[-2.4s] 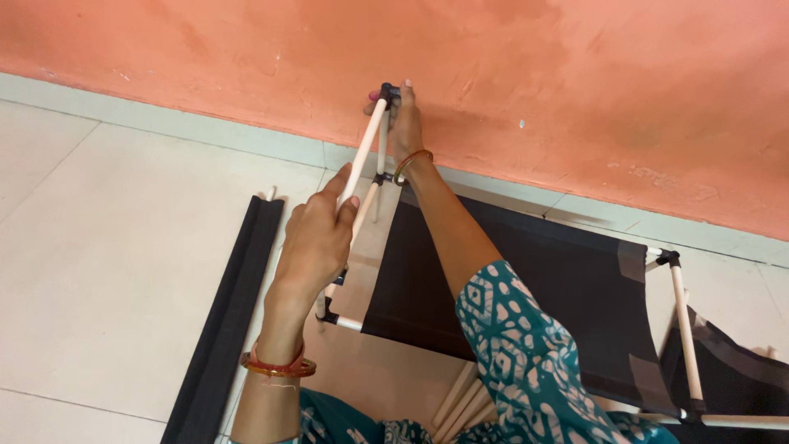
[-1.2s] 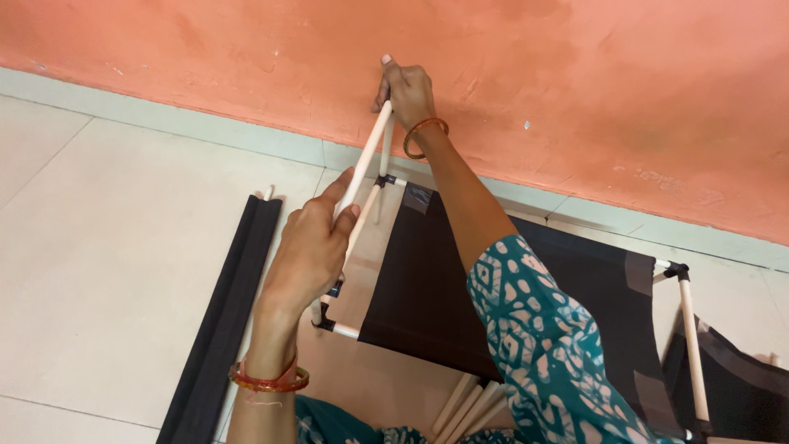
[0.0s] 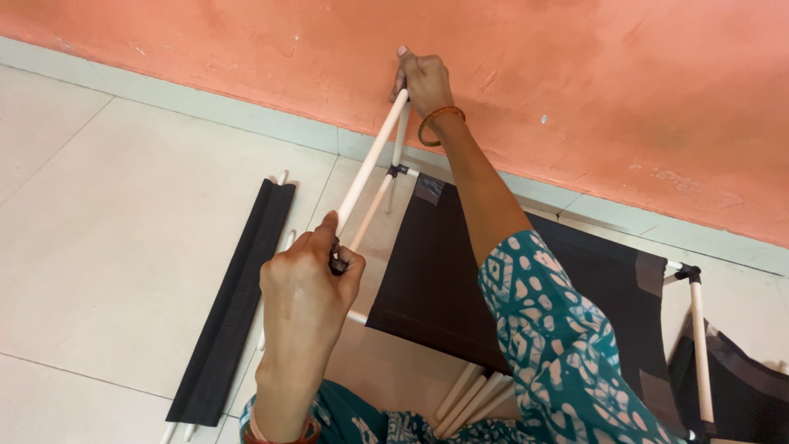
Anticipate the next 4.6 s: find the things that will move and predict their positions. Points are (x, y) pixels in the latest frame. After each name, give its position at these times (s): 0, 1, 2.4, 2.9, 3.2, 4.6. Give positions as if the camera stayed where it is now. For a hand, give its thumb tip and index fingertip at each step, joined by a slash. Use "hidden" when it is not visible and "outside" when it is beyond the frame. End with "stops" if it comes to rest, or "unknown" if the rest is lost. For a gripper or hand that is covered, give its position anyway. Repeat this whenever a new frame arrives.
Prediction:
rack frame with black fabric shelf: (512, 286) (522, 297) (507, 259) stops
left hand: (351, 256)/(331, 214) (341, 234)/(314, 203) (321, 273)/(309, 262) (326, 269)/(312, 262) (329, 284)/(312, 293) (438, 320)/(449, 291)
right hand: (403, 46)/(401, 87) (449, 287)/(451, 267) (523, 311)/(519, 308) (524, 311)/(520, 308) (543, 341)/(538, 346) (507, 353)/(516, 345)

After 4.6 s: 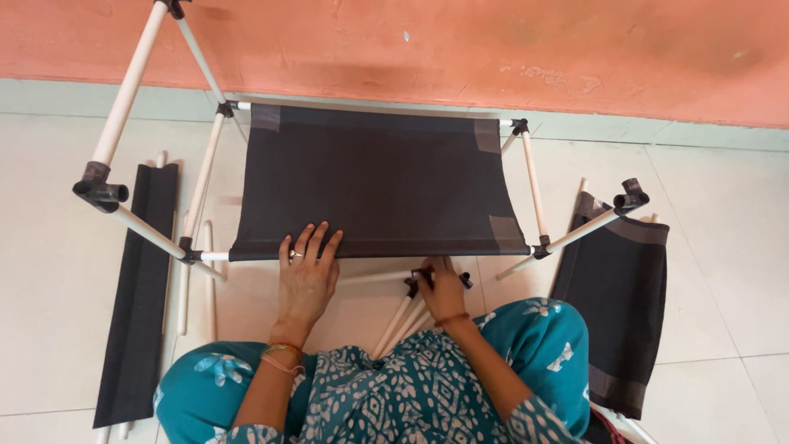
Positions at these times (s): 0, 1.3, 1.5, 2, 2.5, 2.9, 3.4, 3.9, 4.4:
white rod with black connector: (376, 277) (535, 89) (542, 97) (561, 105) (553, 92) (550, 88) (548, 85) stops
left hand: (336, 263)/(338, 232) (352, 254)/(346, 229) (352, 254)/(348, 233) (342, 249)/(341, 239) (339, 248)/(339, 240) (340, 248)/(339, 240) (339, 247)/(338, 240) (337, 247)/(336, 240) (355, 237)/(353, 226)
right hand: (418, 276)/(425, 267) (578, 79)/(571, 54) (580, 62)/(573, 52) (593, 69)/(585, 51) (591, 61)/(594, 40) (589, 52)/(590, 31) (585, 47)/(592, 28) (579, 42)/(582, 23) (583, 41)/(584, 23)

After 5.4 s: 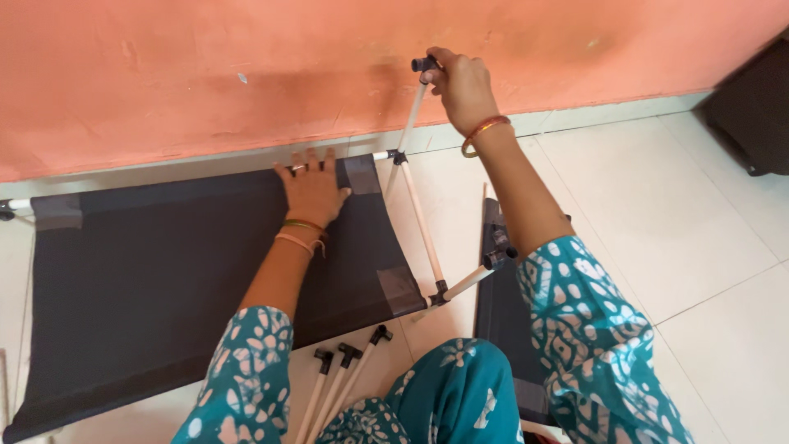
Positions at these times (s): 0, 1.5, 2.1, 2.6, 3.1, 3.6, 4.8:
white rod with black connector: (413, 113) (411, 111) (413, 112) (414, 113) (414, 114) (415, 109) (438, 141)
left hand: (348, 193)/(327, 148) (345, 194)/(319, 153) (346, 192)/(321, 152) (347, 192)/(322, 153) (346, 192)/(321, 152) (337, 203)/(322, 167) (303, 350)/(306, 320)
right hand: (429, 69)/(428, 54) (428, 34)/(416, 44) (410, 48)/(417, 60) (415, 52)/(419, 64) (415, 53)/(418, 66) (417, 54)/(420, 64) (367, 281)/(369, 263)

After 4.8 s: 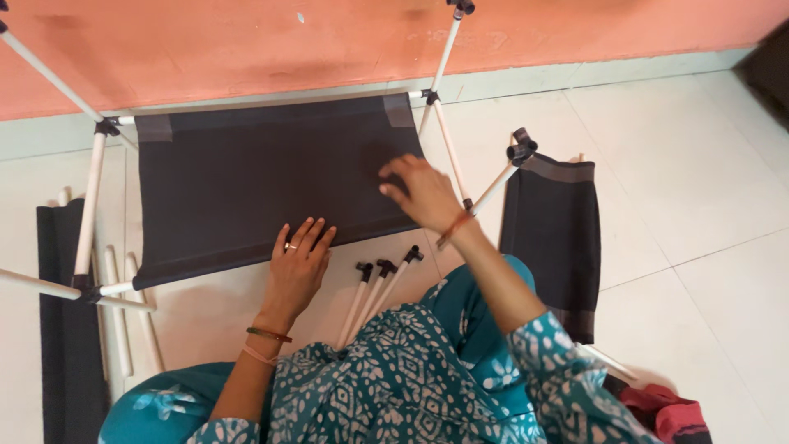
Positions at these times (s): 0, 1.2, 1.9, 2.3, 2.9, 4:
white plastic rod: (145, 314) (145, 314) (145, 314) (137, 313) hidden (399, 210)
left hand: (329, 253)/(332, 228) (312, 284)/(322, 270) (180, 286)/(171, 283) (185, 307)/(160, 288) (250, 277)/(253, 257) (408, 248)/(417, 229)
right hand: (385, 191)/(387, 177) (420, 222)/(416, 220) (422, 223)/(417, 224) (429, 224)/(423, 224) (432, 225)/(425, 226) (422, 221)/(401, 223)

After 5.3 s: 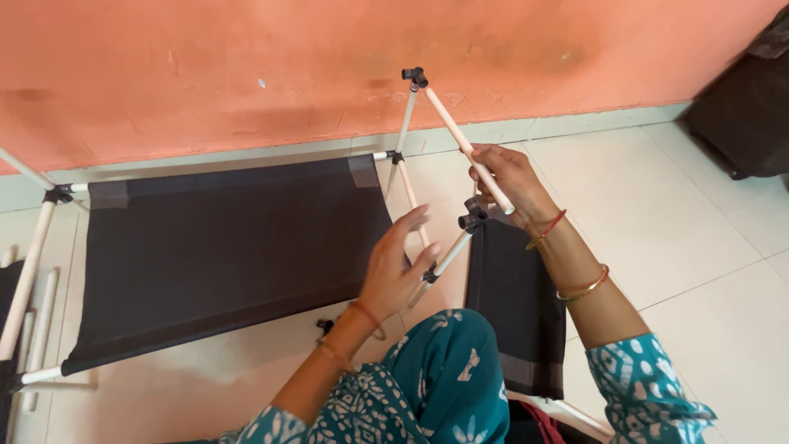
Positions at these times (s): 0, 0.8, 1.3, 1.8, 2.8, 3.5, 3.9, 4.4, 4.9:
white plastic rod: (469, 149) (455, 142) (450, 138) (446, 143) (443, 141) (434, 133) (437, 139) (438, 143) (440, 150)
left hand: (439, 247)/(424, 208) (476, 219)/(475, 200) (477, 223)/(468, 198) (477, 224)/(458, 185) (482, 226)/(464, 189) (467, 216)/(449, 175) (457, 218)/(447, 172) (457, 218)/(446, 175) (466, 223)/(455, 179)
right hand: (480, 153)/(467, 152) (464, 143)/(453, 144) (455, 138)/(447, 144) (448, 145)/(442, 140) (451, 149)/(443, 142) (452, 147)/(433, 149) (448, 142)/(443, 162) (450, 148)/(441, 169) (454, 126)/(445, 142)

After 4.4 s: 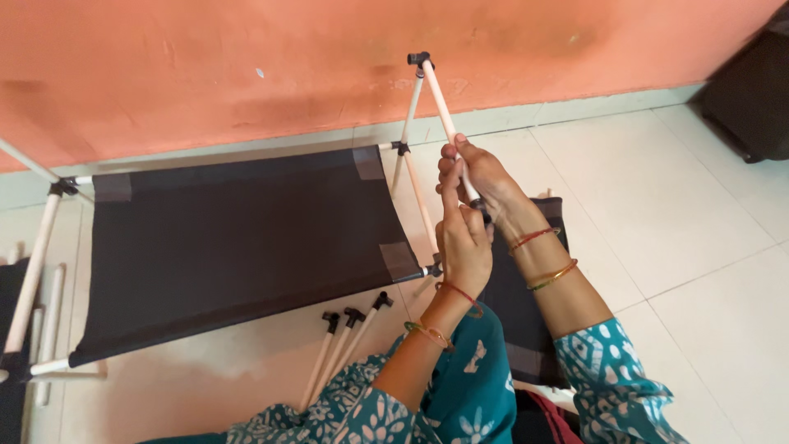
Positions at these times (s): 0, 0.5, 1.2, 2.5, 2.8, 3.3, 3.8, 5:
white plastic rod: (450, 131) (452, 138) (468, 145) (470, 143) (469, 141) (467, 141) (463, 141) (460, 150)
left hand: (470, 208)/(458, 163) (479, 212)/(467, 167) (489, 219)/(468, 167) (487, 222)/(476, 171) (488, 220)/(472, 172) (483, 219)/(466, 175) (481, 217)/(486, 179) (507, 239)/(497, 207)
right hand: (461, 135)/(453, 157) (464, 112)/(456, 129) (451, 40)/(435, 59) (448, 51)/(437, 59) (447, 51)/(436, 60) (454, 51)/(435, 56) (442, 65)/(434, 54) (419, 68)/(421, 62)

